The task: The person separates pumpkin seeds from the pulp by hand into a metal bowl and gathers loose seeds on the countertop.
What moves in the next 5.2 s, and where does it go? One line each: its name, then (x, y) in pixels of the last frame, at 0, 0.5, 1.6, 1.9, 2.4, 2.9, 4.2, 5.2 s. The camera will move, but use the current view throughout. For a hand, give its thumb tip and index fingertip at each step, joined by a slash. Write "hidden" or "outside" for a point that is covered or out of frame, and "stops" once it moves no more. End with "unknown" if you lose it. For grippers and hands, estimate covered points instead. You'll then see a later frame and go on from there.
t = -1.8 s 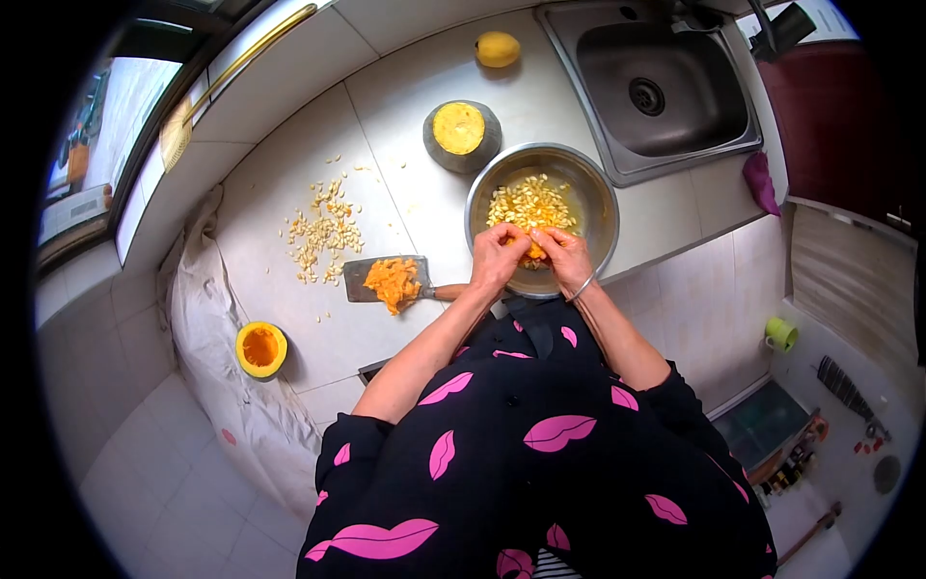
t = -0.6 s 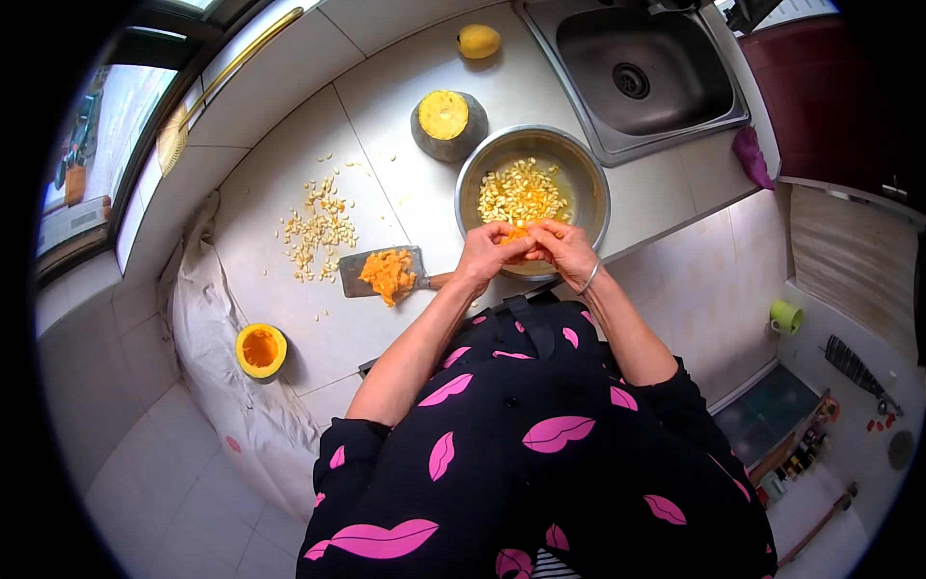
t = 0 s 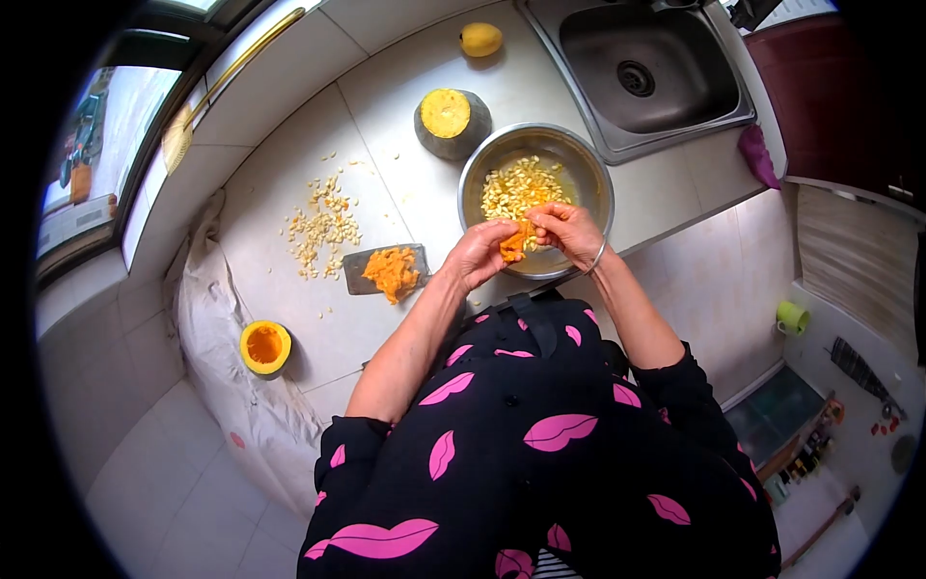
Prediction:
clump of orange pumpkin pulp: (515, 243) (370, 256) hidden hidden hidden hidden hidden hidden
small strand of pumpkin pulp: hidden hidden hidden hidden hidden hidden (543, 176) (443, 245)
left hand: (513, 226)/(519, 224) (372, 261)/(373, 252) (483, 316)/(480, 313) (485, 315)/(481, 312) (487, 319)/(486, 314) (510, 246)/(508, 232) (514, 220)/(513, 216) (442, 249)/(442, 238)
right hand: (534, 215)/(528, 216) (535, 224)/(533, 194) (536, 219)/(529, 189) (537, 218)/(530, 189) (515, 227)/(505, 200) (547, 227)/(537, 210) (549, 177)/(541, 175) (453, 247)/(447, 236)

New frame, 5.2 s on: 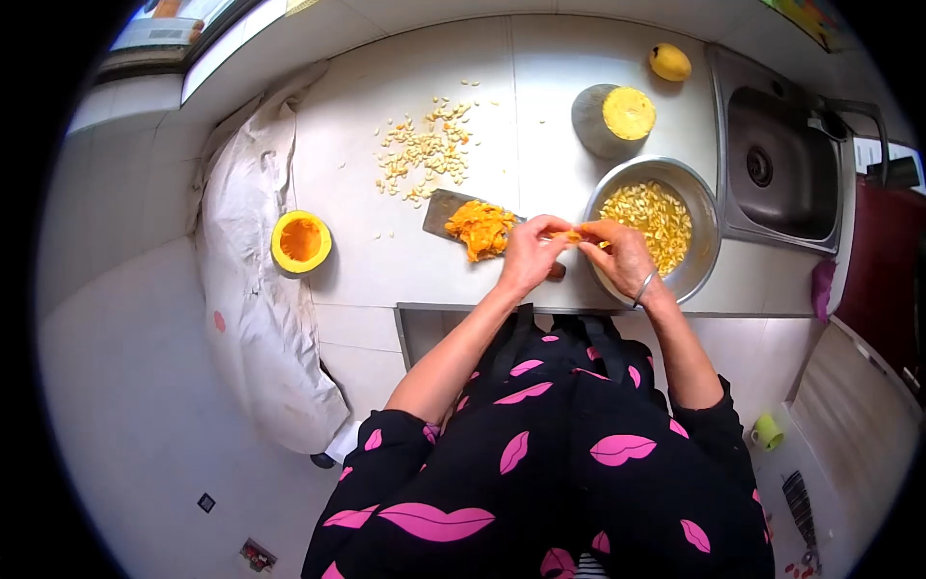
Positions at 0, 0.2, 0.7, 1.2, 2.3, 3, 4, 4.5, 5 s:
large handful of pumpkin seeds: (424, 148) (424, 148) (424, 148) (414, 139) (410, 148) (416, 157) (558, 200) (647, 219) hidden
left hand: (566, 239)/(570, 227) (506, 239)/(510, 225) (397, 246)/(365, 227) (412, 168)/(399, 148) (368, 93)/(367, 73) (408, 177)/(397, 144) (547, 214)/(558, 176) (618, 236)/(627, 223) (471, 188)/(470, 182)
right hand: (585, 244)/(582, 230) (541, 242)/(539, 231) (512, 189)/(518, 173) (424, 161)/(424, 143) (444, 91)/(432, 82) (437, 162)/(431, 132) (560, 213)/(560, 178) (657, 247)/(657, 236) (525, 187)/(528, 184)

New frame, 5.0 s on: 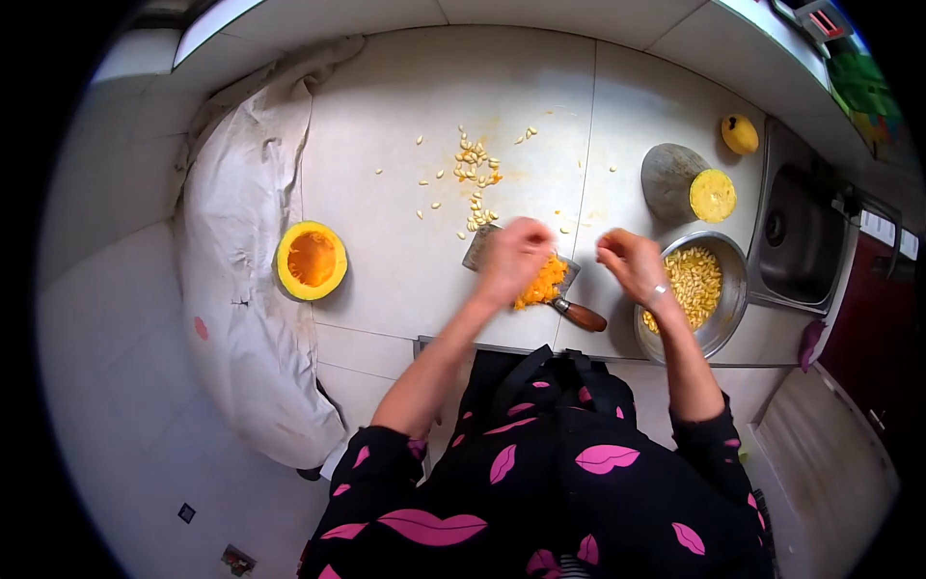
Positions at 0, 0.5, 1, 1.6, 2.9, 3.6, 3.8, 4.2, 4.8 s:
small handful of pumpkin seeds: (475, 166) (475, 166) (468, 163) (465, 170) (479, 190) hidden hidden hidden hidden
left hand: (547, 244)/(547, 237) (472, 234)/(461, 222) (439, 186)/(431, 167) (434, 185)/(439, 150) (474, 194)/(471, 178) (682, 322)/(695, 300) (620, 254)/(629, 238) (411, 210)/(402, 186) (432, 213)/(425, 185)
right hand: (602, 251)/(603, 247) (518, 218)/(518, 208) (503, 159)/(498, 145) (485, 159)/(474, 141) (489, 187)/(483, 177) (704, 307)/(702, 285) (645, 234)/(644, 229) (574, 173)/(572, 160) (492, 193)/(485, 177)

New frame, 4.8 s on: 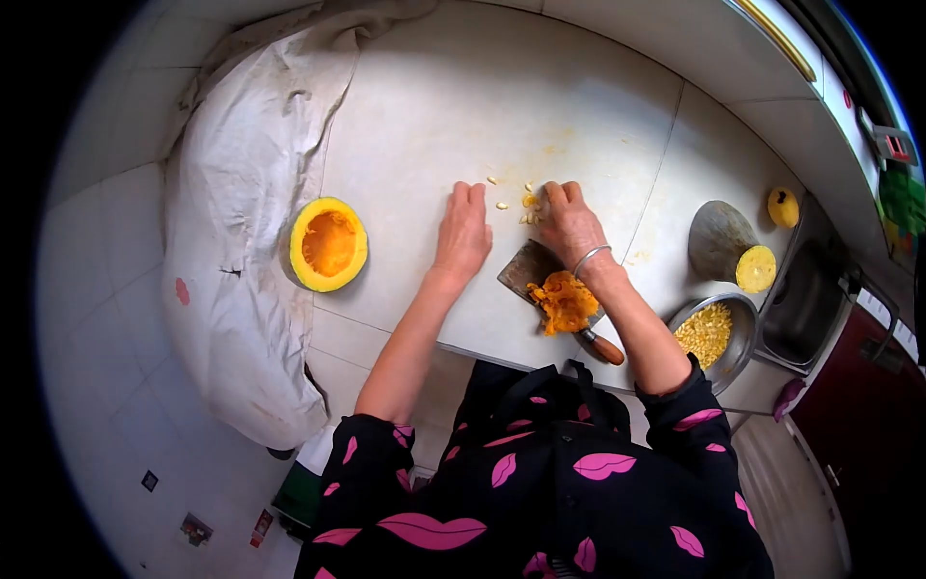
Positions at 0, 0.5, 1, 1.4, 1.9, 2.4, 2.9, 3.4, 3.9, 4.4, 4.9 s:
a few pumpkin seeds: (530, 211) (520, 204) (519, 206) (555, 229) hidden hidden hidden hidden hidden hidden hidden
left hand: (484, 221)/(483, 189) (507, 215)/(505, 175) (516, 212)/(518, 199) (554, 232)/(553, 220) (687, 372)/(694, 367) (527, 222)/(535, 213) (530, 220)/(535, 213) (534, 225)/(545, 217) (532, 222)/(533, 221) (534, 232)/(535, 224) (545, 229)/(546, 226)
right hand: (554, 215)/(551, 196) (539, 211)/(536, 193) (526, 211)/(520, 195) (571, 233)/(560, 216) (718, 377)/(724, 360) (708, 349)/(710, 334) (690, 354)/(690, 342) (695, 367)/(694, 356) (712, 376)/(710, 367) (724, 371)/(723, 363) (718, 365)/(728, 353)

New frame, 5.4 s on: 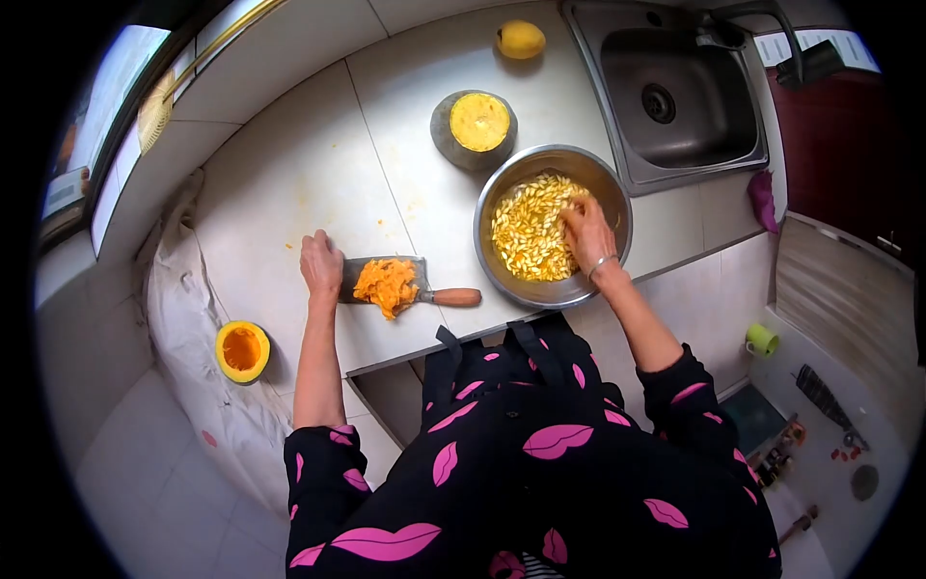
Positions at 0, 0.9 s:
right hand: (569, 226)/(564, 214) (532, 267)/(533, 264)

